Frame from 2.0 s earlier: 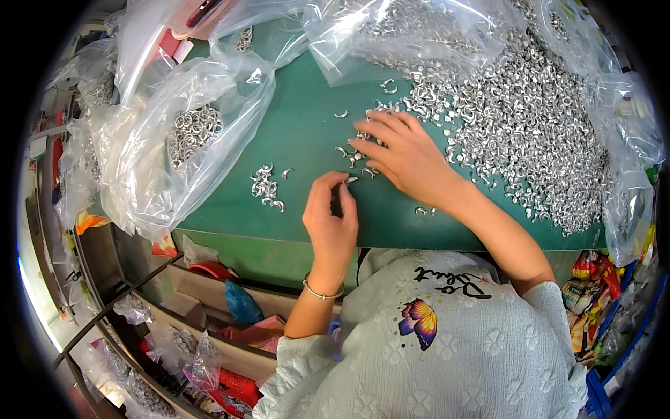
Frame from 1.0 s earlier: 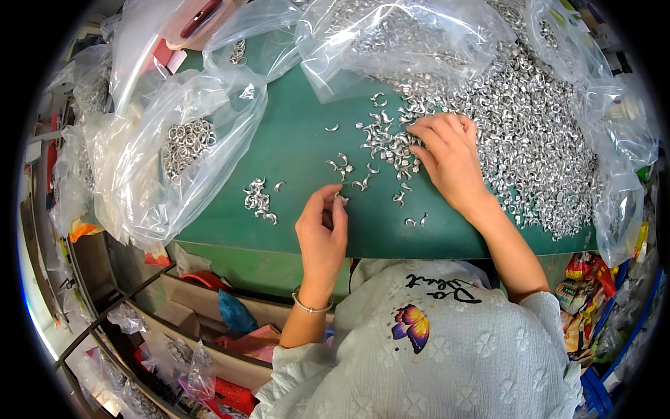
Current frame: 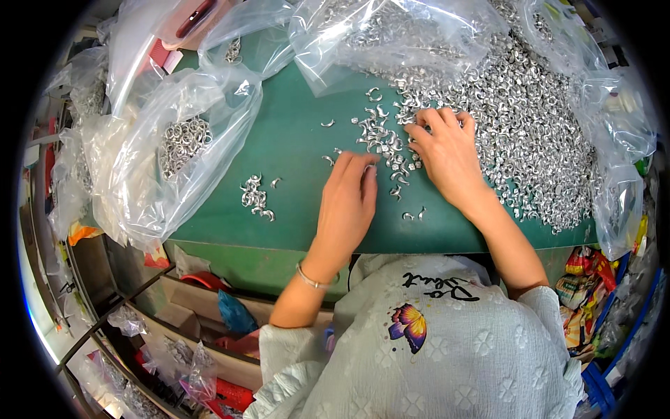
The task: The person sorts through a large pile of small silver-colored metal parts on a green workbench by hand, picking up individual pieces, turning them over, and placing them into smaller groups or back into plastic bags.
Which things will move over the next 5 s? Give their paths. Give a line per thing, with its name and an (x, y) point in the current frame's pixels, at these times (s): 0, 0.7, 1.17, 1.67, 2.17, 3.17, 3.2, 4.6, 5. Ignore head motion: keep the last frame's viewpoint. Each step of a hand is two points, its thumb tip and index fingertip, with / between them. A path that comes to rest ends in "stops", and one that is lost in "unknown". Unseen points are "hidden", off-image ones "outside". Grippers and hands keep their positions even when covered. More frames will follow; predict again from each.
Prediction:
handful of curved silver metal parts: hidden hidden (382, 153) (384, 159) (389, 178) hidden hidden hidden hidden
left hand: (370, 172)/(377, 161) (389, 139)/(389, 133) (387, 161)/(396, 152) (386, 163)/(394, 149) (376, 153)/(400, 156) (378, 119)/(372, 112) (377, 116)/(372, 109) (397, 91)/(393, 83) (397, 98)/(391, 98)
right hand: (414, 146)/(415, 134) (442, 127)/(443, 116) (409, 128)/(411, 123) (419, 133)/(407, 136) (404, 170)/(398, 160) (437, 96)/(430, 92) (440, 98)/(431, 92) (460, 80)/(447, 80) (455, 129)/(453, 122)

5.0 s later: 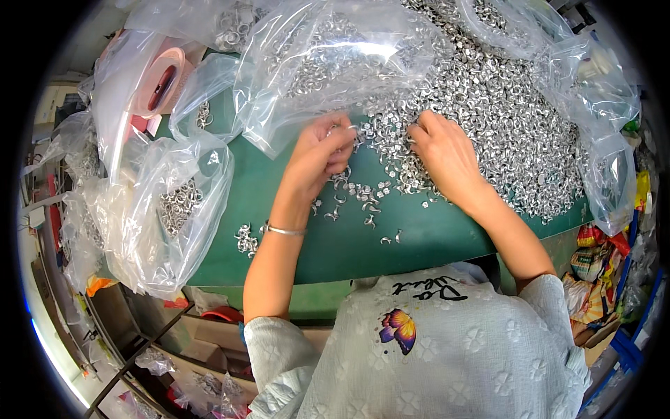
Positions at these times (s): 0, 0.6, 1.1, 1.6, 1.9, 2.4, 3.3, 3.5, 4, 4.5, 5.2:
handful of curved silver metal parts: hidden (366, 197) (398, 216) (371, 227) (371, 232) (365, 239) hidden hidden hidden hidden hidden
left hand: (356, 130)/(350, 131) (372, 173)/(382, 168) (403, 184)/(418, 189) (376, 199)/(391, 189) (375, 204)/(386, 194) (369, 212)/(379, 199) (352, 176)/(351, 170) (376, 175)/(376, 165) (359, 182)/(361, 169) (375, 188)/(372, 178) (381, 184)/(379, 176)
right hand: (421, 145)/(418, 139) (463, 123)/(449, 121) (434, 153)/(438, 132) (416, 128)/(428, 99) (380, 141)/(395, 108) (380, 164)/(391, 124) (435, 127)/(429, 124) (433, 124)/(430, 118) (435, 130)/(427, 125) (462, 126)/(450, 108) (438, 154)/(433, 142)

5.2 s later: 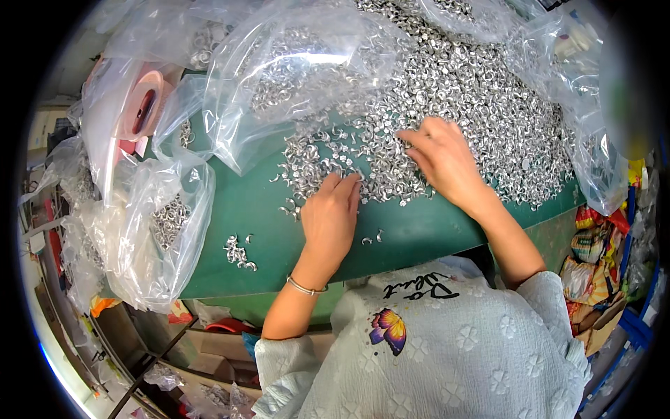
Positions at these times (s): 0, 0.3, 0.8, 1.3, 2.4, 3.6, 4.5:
handful of curved silver metal parts: hidden hidden hidden hidden (330, 191) hidden (297, 194)
left hand: (359, 185)/(356, 177) (374, 185)/(368, 173) (374, 195)/(371, 190) (361, 195)/(359, 188) (339, 163)/(344, 169) (311, 180)/(303, 168) (290, 169)/(305, 168)
right hand: (414, 150)/(407, 138) (402, 154)/(399, 145) (428, 131)/(427, 131) (434, 136)/(433, 132) (412, 156)/(408, 162) (341, 163)/(337, 150) (334, 164)/(340, 154)

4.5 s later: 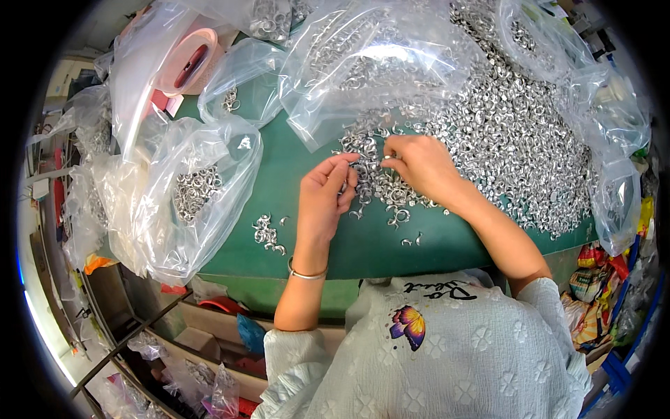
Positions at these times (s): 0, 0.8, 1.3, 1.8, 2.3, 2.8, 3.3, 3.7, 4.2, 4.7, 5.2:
handful of curved silver metal parts: (344, 184) (355, 146) (353, 189) (363, 190) (373, 190) (348, 229) (344, 244) (350, 241) (339, 229) (312, 225) (286, 221)
small bunch of silver metal parts: hidden (421, 155) (413, 155) (425, 162) (427, 163) (430, 164) (422, 178) (416, 188) (409, 200) (420, 189) (438, 181)
silver metal ring: (402, 216) (402, 216) (402, 216) (402, 216) (402, 216) (402, 216) (402, 216) (402, 216) (402, 216) (375, 226) (300, 201)
left hand: (343, 158)/(357, 160) (370, 145)/(361, 141) (346, 162)/(365, 166) (391, 171)/(402, 170) (382, 173)/(384, 167) (331, 199)/(337, 198) (335, 214)/(343, 200) (341, 210)/(355, 203) (351, 205)/(361, 206) (370, 224)/(363, 217) (295, 201)/(294, 201)
right hand: (383, 162)/(391, 153) (428, 131)/(396, 128) (422, 150)/(405, 134) (431, 145)/(411, 133) (410, 170)/(406, 157) (424, 158)/(421, 160) (384, 175)/(385, 162) (372, 172)/(369, 159) (383, 204)/(370, 199) (411, 195)/(408, 187) (419, 182)/(424, 181)

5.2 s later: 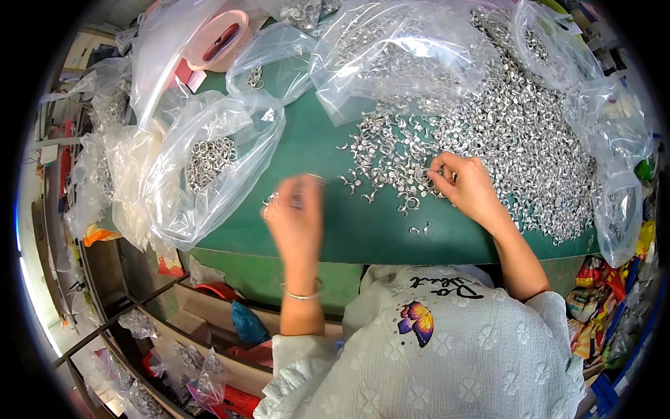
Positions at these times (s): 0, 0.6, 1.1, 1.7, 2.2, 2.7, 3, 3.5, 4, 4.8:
handful of curved silver metal parts: (297, 199) (355, 215) (414, 225) (536, 211) (612, 201) hidden hidden hidden hidden hidden
silver metal ring: (411, 202) (411, 202) (411, 202) (411, 202) (411, 202) (411, 202) (403, 201) (326, 168) hidden hidden
left hand: (308, 180)/(307, 180) (366, 193)/(369, 187) (424, 195)/(435, 203) (546, 207)/(555, 196) (472, 187)/(481, 167) (402, 212)/(402, 191) (396, 208)/(394, 193) (324, 180)/(312, 167) (361, 215)/(354, 190) (372, 200)/(360, 166)
right hand: (430, 175)/(435, 174) (452, 174)/(452, 181) outside (534, 185)/(526, 177) (620, 201)/(617, 190) (505, 204)/(509, 185) (443, 198)/(442, 180) (418, 207)/(411, 172) (441, 198)/(433, 173) (424, 205)/(417, 185)

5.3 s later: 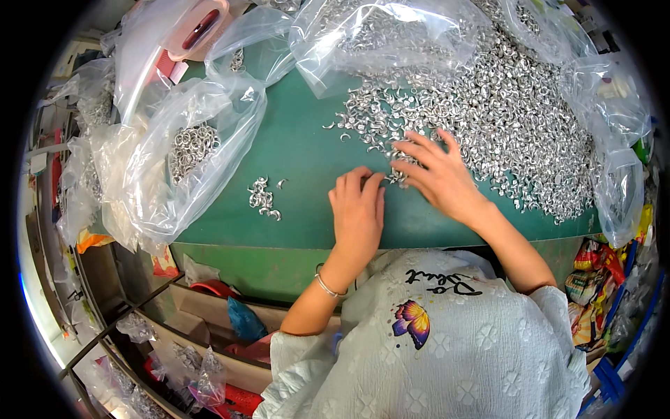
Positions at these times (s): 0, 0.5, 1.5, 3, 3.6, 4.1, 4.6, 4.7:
left hand: (379, 193)/(378, 173) (385, 197)/(382, 180) (390, 215)/(386, 203) (339, 228)/(336, 219) (371, 218)/(369, 209) (278, 210)/(255, 202) (295, 198)/(284, 189) (291, 191)/(284, 185)
right hand: (414, 177)/(401, 163) (435, 184)/(432, 170) (408, 198)/(407, 187) (361, 201)/(353, 186) (348, 150)/(334, 128) (307, 189)/(291, 177) (317, 194)/(305, 179) (313, 189)/(306, 178)

